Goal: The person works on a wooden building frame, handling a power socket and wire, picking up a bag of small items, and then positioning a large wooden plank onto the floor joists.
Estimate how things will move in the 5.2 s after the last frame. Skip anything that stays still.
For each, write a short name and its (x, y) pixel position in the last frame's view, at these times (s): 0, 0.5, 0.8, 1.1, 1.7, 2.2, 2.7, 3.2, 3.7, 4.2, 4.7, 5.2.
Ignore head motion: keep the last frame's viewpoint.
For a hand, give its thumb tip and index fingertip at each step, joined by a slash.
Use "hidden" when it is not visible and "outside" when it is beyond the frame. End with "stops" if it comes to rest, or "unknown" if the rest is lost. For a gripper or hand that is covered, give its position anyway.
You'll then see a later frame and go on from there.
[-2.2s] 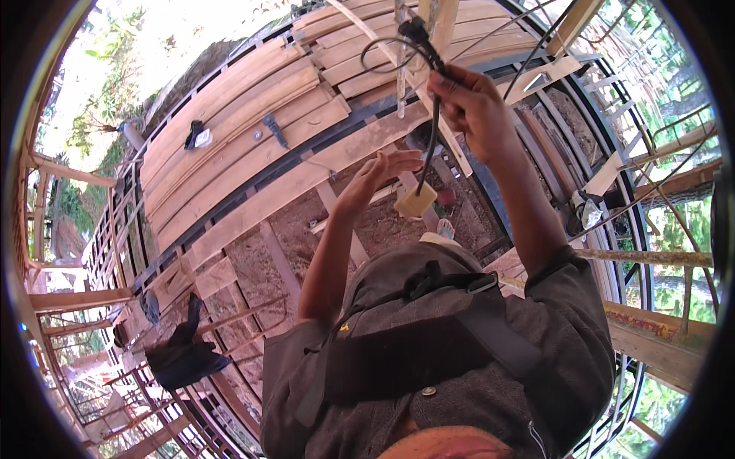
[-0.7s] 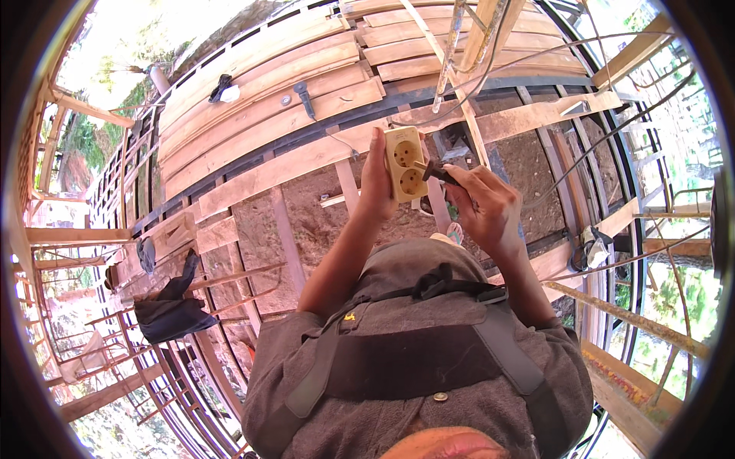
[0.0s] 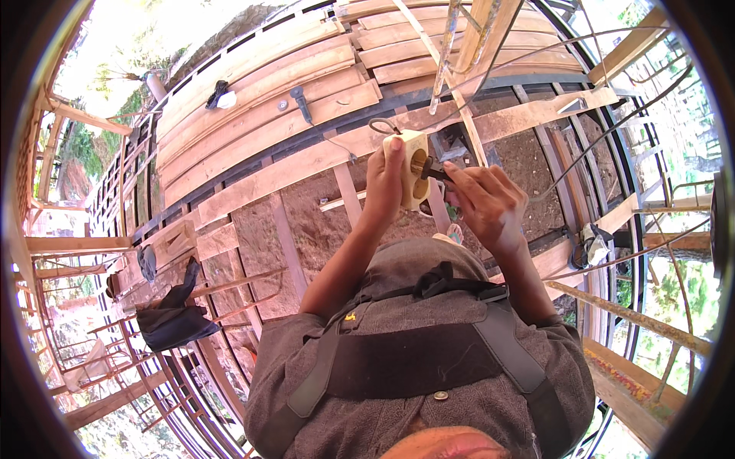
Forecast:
cream double power socket: (411, 169) (417, 166) (421, 163) (422, 165) (417, 163) (427, 160) (429, 162) (426, 162) (424, 160) (418, 154) (478, 226) (486, 212)
black plug with cable: (433, 171) (430, 166) (433, 165) (434, 168) (427, 159) (438, 163) (442, 169) (438, 169) (431, 169) (430, 159) (466, 190) (487, 210)
left hand: (393, 140)/(412, 148) (416, 144)/(420, 156) (422, 143)/(424, 158) (430, 144)/(431, 158) (441, 135)/(444, 158) (460, 143)/(456, 159) (457, 165)/(451, 158) (456, 159)/(448, 167) (450, 161)/(449, 165) (433, 150)/(431, 148) (379, 214)/(380, 220) (367, 224)/(369, 231)
right hand: (462, 184)/(453, 166) (457, 186)/(454, 170) (456, 185)/(457, 171) (458, 190)/(461, 177) (464, 186)/(469, 168) (473, 194)/(473, 188) (474, 200)/(474, 198) (470, 204)/(470, 199) (464, 203)/(463, 195) (456, 195)/(457, 185) (485, 232)/(487, 226) (495, 208)/(497, 203)

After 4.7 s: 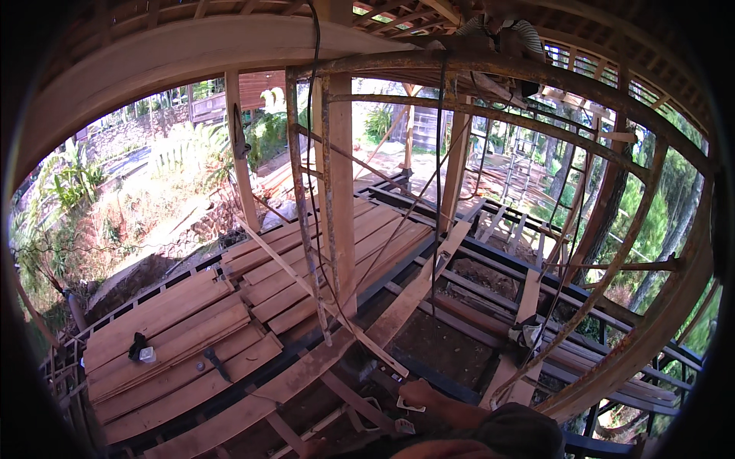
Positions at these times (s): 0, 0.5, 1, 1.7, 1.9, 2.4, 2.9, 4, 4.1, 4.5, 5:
cream double power socket: (411, 405) (411, 393) (401, 345) (401, 345) hidden hidden hidden hidden hidden hidden hidden
black plug with cable: (380, 387) (411, 391) (402, 343) (402, 343) hidden hidden hidden hidden hidden hidden hidden
left hand: (321, 439)/(325, 442) (316, 451)/(321, 455) outside outside outside outside outside outside outside outside outside
right hand: (411, 403)/(410, 399) (408, 384)/(408, 379) (386, 433)/(385, 430) (397, 424)/(393, 425) (377, 436)/(372, 438) outside outside outside (253, 457)/(260, 458) (250, 445)/(255, 448) (201, 418)/(205, 417)

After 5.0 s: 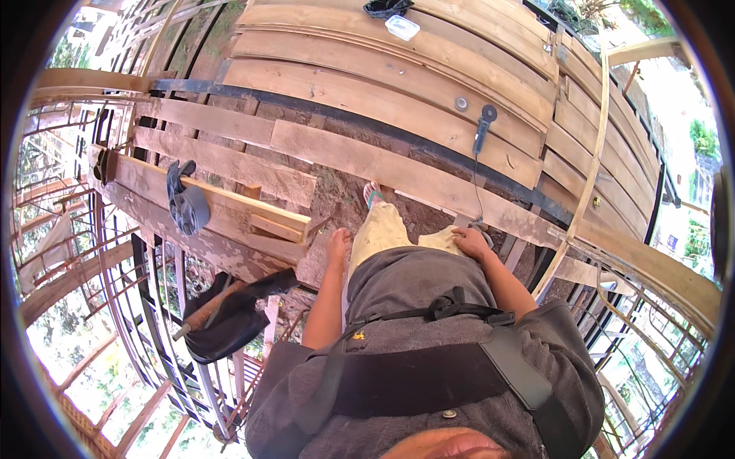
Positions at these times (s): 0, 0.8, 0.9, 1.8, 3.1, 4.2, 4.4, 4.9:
black plastic bag: (387, 7) (387, 7) (387, 7) (387, 7) outside outside outside (210, 45)
clear plastic container: (402, 28) (402, 28) (402, 28) (394, 28) hidden outside hidden hidden
left hand: (340, 230)/(346, 229) (321, 142)/(324, 150) (320, 128)/(320, 136) (345, 1)/(341, 4) outside outside outside (158, 39)/(159, 29)
right hand: (455, 239)/(455, 231) (441, 113)/(440, 125) (441, 87)/(439, 97) (391, 9)/(394, 13) outside outside outside (146, 12)/(144, 13)

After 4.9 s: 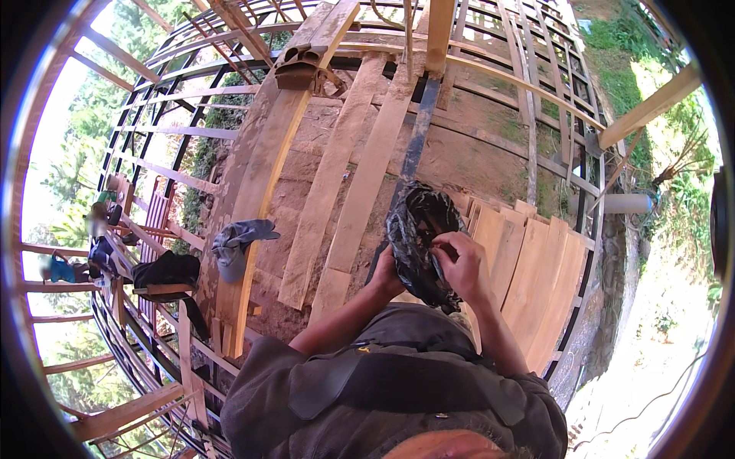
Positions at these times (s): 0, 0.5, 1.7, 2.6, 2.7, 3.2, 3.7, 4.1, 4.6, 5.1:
black plastic bag: (423, 241) hidden hidden (449, 182) (443, 186) (409, 127) (350, 96) (349, 87) (374, 51) (382, 35)
right hand: (439, 248)/(440, 240) (614, 169)/(613, 156) (605, 34)/outside (473, 165)/(458, 153) (474, 178)/(464, 171) (412, 105)/(413, 99) (342, 78)/(340, 71) (339, 65)/(339, 55) (371, 43)/(373, 39) (377, 22)/(380, 20)

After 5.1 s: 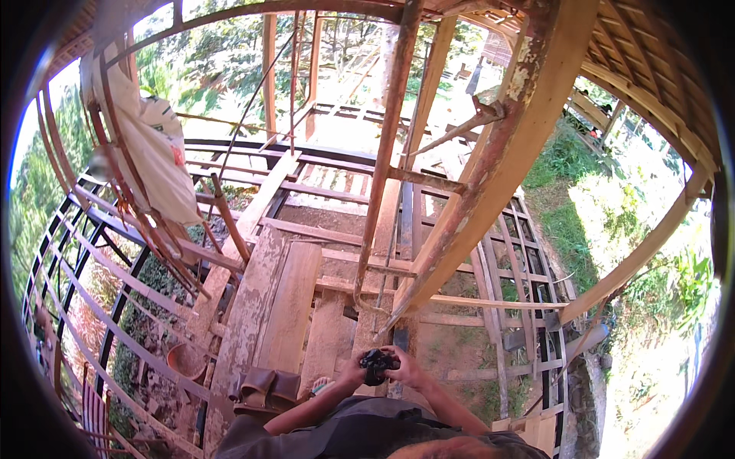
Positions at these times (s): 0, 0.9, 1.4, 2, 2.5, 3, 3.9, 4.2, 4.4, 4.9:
black plastic bag: (378, 366) (363, 83) outside outside outside hidden hidden hidden hidden hidden
left hand: (376, 369)/(374, 357) (346, 100)/(338, 89) outside outside (446, 176)/(439, 146) (443, 438)/(458, 434) (510, 458)/(505, 457) outside outside outside
right hand: (382, 370)/(381, 357) (413, 314)/(427, 294) (414, 350)/(420, 339) (414, 398)/(424, 390) outside outside outside outside outside outside

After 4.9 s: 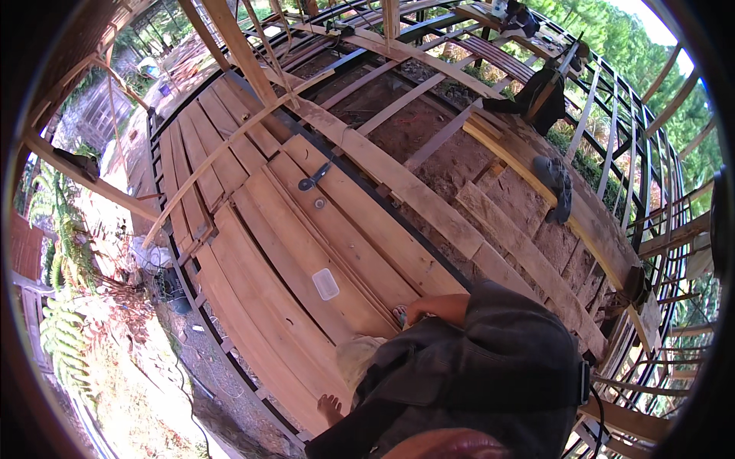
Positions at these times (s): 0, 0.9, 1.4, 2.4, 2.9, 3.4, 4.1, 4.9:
clear plastic container: (325, 285) (325, 285) (325, 296) (302, 369) (355, 404) (432, 417) (477, 374) (500, 365)
left hand: (326, 395)/(327, 393) (314, 313)/(308, 314) (331, 306)/(335, 308) (313, 376)/(320, 379) (370, 408)/(377, 406) (436, 417)/(444, 409) (480, 376)/(480, 365) (502, 371)/(502, 363)
right hand: (409, 327)/(411, 322) (377, 321)/(379, 305) (390, 319)/(393, 306) (387, 270)/(390, 268) (367, 267)/(370, 267) (334, 314)/(334, 313) (337, 388)/(335, 386) (393, 450)/(391, 447)

